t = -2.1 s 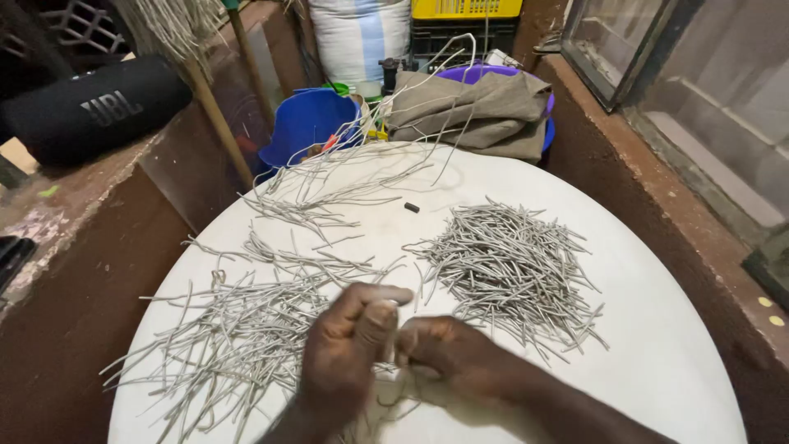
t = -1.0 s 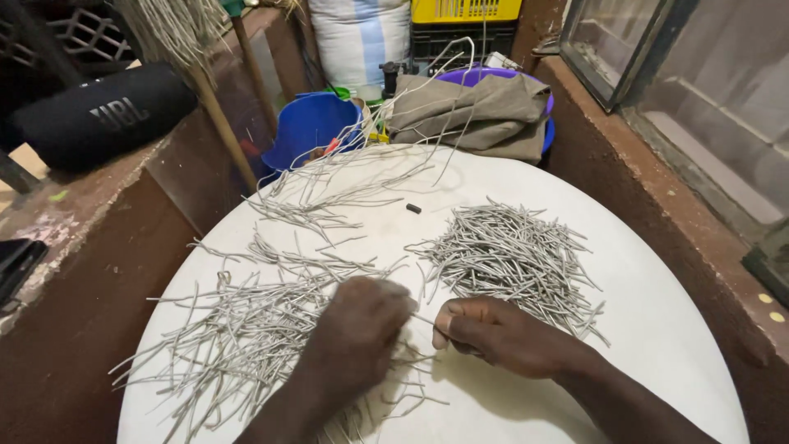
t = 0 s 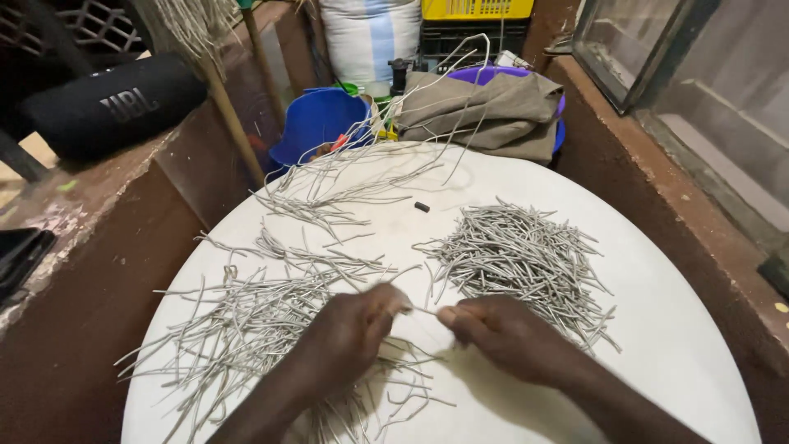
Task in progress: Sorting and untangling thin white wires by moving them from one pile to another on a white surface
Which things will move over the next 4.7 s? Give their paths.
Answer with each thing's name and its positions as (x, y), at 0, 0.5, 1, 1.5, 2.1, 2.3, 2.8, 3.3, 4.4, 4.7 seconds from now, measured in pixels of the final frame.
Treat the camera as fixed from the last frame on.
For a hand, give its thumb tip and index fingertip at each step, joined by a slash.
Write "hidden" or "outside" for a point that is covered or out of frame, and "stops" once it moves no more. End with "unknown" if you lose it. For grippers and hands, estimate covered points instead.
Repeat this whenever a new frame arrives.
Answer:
short white wire piece: (423, 311) (402, 312) (416, 302) (428, 325) (431, 335) (448, 353) (406, 307) (437, 323) (431, 276) (421, 311)
left hand: (397, 308)/(405, 317) (375, 290)/(400, 284) (393, 294)/(416, 280) (410, 324)/(433, 312) (411, 343)/(435, 318) (446, 357)/(425, 389) (377, 291)/(386, 264) (410, 333)/(429, 316) (377, 282)/(409, 288) (359, 273)/(407, 274)
right hand: (443, 311)/(461, 351) (416, 316)/(416, 364) (442, 303)/(451, 343) (448, 327)/(493, 347) (450, 336)/(501, 349) (459, 349)/(499, 357) (435, 322)/(433, 349) (456, 319)/(482, 342) (473, 292)/(472, 309) (449, 318)/(443, 326)

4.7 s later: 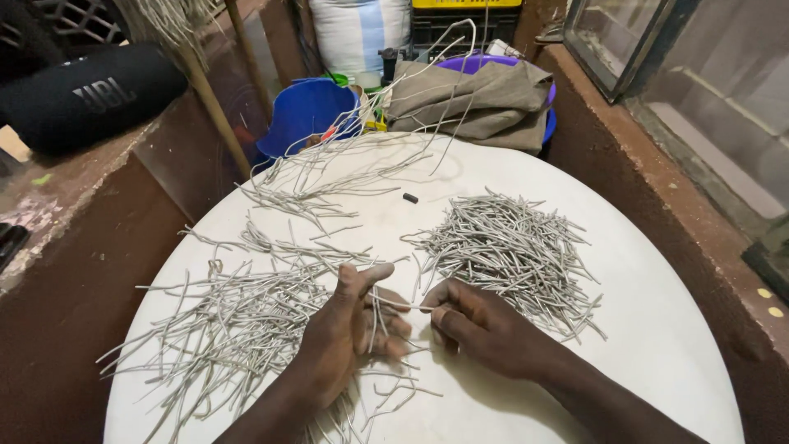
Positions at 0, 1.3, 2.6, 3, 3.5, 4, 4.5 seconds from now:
short white wire piece: (407, 306) (416, 306) (412, 300) (410, 302) (403, 303) (415, 304) (419, 326)
left hand: (342, 269)/(394, 269) (397, 308)/(410, 273) (403, 307)/(398, 309) (399, 302)/(394, 311) (393, 307)/(398, 300) (402, 310)/(407, 304) (400, 368)/(390, 347)
right hand: (436, 312)/(429, 321) (425, 311)/(408, 318) (424, 306)/(425, 302) (421, 309)/(424, 315) (406, 318)/(384, 319) (428, 318)/(423, 325) (435, 342)/(427, 341)

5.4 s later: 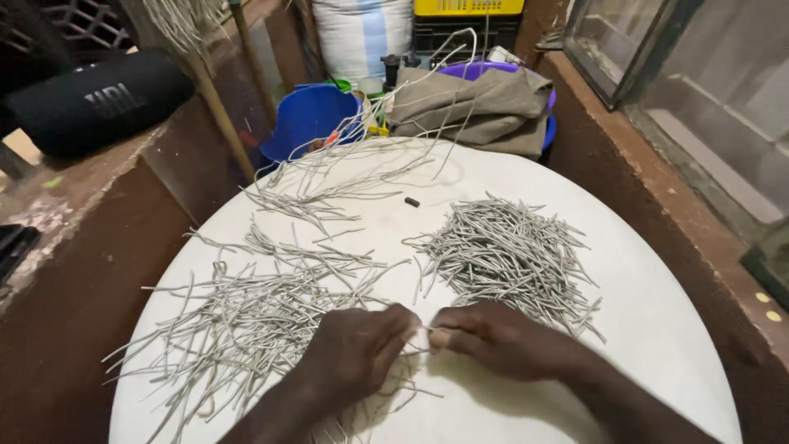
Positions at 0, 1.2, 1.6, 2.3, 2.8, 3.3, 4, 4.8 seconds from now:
short white wire piece: (425, 327) (424, 313) (411, 304) (407, 301) (508, 229) hidden hidden hidden
left hand: (410, 334)/(409, 333) (399, 326)/(406, 316) (401, 305)/(408, 299) (402, 306)/(421, 302) (423, 329)/(434, 321) (427, 336)/(433, 327) (408, 314)/(407, 313) (273, 239)/(281, 229)
right hand: (435, 338)/(450, 353) (444, 308)/(474, 339) (418, 311)/(418, 351) (405, 320)/(403, 343) (509, 233)/(512, 243) (477, 231)/(480, 230) (389, 196)/(395, 206) (387, 294)/(381, 285)

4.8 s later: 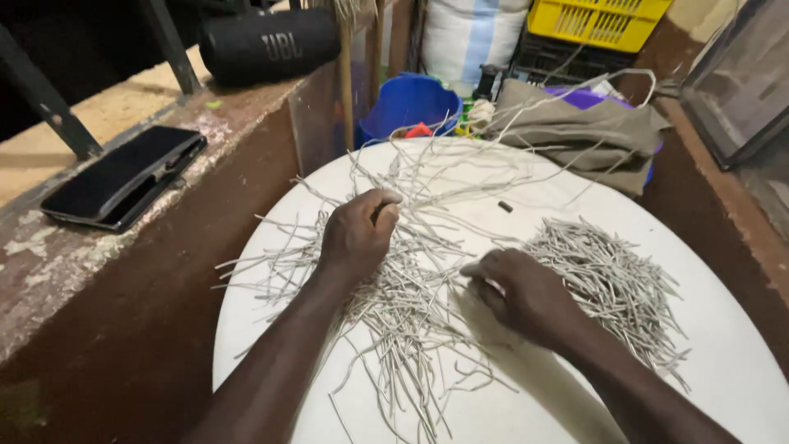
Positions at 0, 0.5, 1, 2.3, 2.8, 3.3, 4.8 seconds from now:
thin white wire piece: hidden hidden (499, 292) hidden hidden hidden (515, 285)
left hand: (393, 207)/(399, 201) (415, 218)/(419, 213) (482, 298)/(480, 300) (490, 279)/(493, 277) (482, 291)/(472, 285) (509, 317)/(508, 274) (497, 288)/(494, 284)
right hand: (478, 289)/(472, 279) (455, 310)/(455, 308) (515, 303)/(511, 294) unknown

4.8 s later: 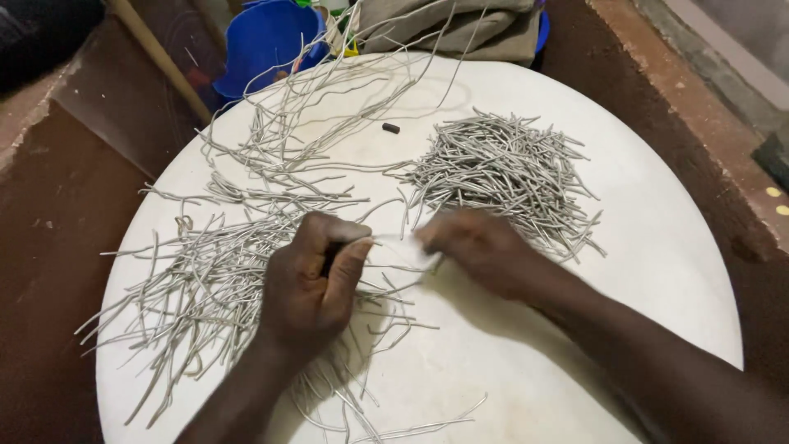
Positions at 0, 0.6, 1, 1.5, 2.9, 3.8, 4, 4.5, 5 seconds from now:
thin white wire piece: (390, 237) (408, 257) (397, 242) (395, 238) (413, 290) (386, 252) (405, 323) (378, 248) (382, 260)
left hand: (365, 252)/(364, 247) (383, 282)/(382, 277) (379, 258)/(382, 240) (387, 250)/(395, 261) (400, 291)/(421, 297) (365, 256)/(361, 265) (386, 317)/(395, 334) (368, 246)/(381, 248) (379, 273)/(373, 203)
right hand: (420, 245)/(432, 260) (420, 237)/(425, 250) (419, 241)/(419, 250) (404, 242)/(410, 259) (428, 282)/(429, 299) (408, 253)/(426, 264) (408, 304)/(417, 318) (389, 261)/(393, 279) (393, 260)/(394, 259)

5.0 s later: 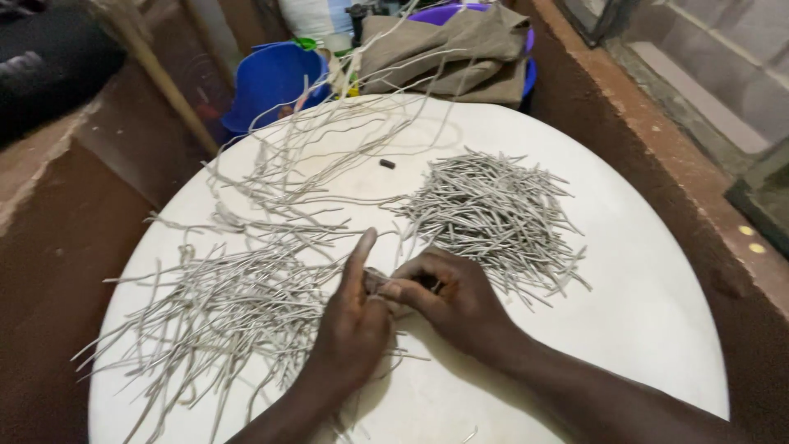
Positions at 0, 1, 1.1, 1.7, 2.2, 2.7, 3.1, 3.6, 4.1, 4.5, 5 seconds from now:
thin white wire piece: (380, 286) (490, 201) (503, 199) hidden hidden hidden hidden hidden hidden hidden hidden
curved white wire piece: (385, 233) (385, 233) (385, 233) (365, 243) (375, 272) (395, 275) (402, 281) (402, 294) (414, 297) (415, 297) (411, 309)
left hand: (377, 299)/(374, 232) (362, 305)/(365, 297) (363, 305)/(363, 300) (337, 270)/(338, 256) (339, 274)/(341, 269) (379, 290)/(379, 286) (390, 290)/(386, 301) (396, 306)/(398, 312) (395, 305)/(400, 308) (400, 308)/(401, 299) (398, 312)/(408, 298)
right hand: (391, 287)/(392, 286) (483, 195)/(485, 196) (481, 194)/(488, 187) (414, 271)/(416, 264) (405, 275)/(402, 256) (414, 280)/(414, 278) (418, 274)/(434, 292) (411, 290)/(434, 316) (425, 285)/(434, 321) (424, 290)/(436, 324) (417, 304)/(408, 338)

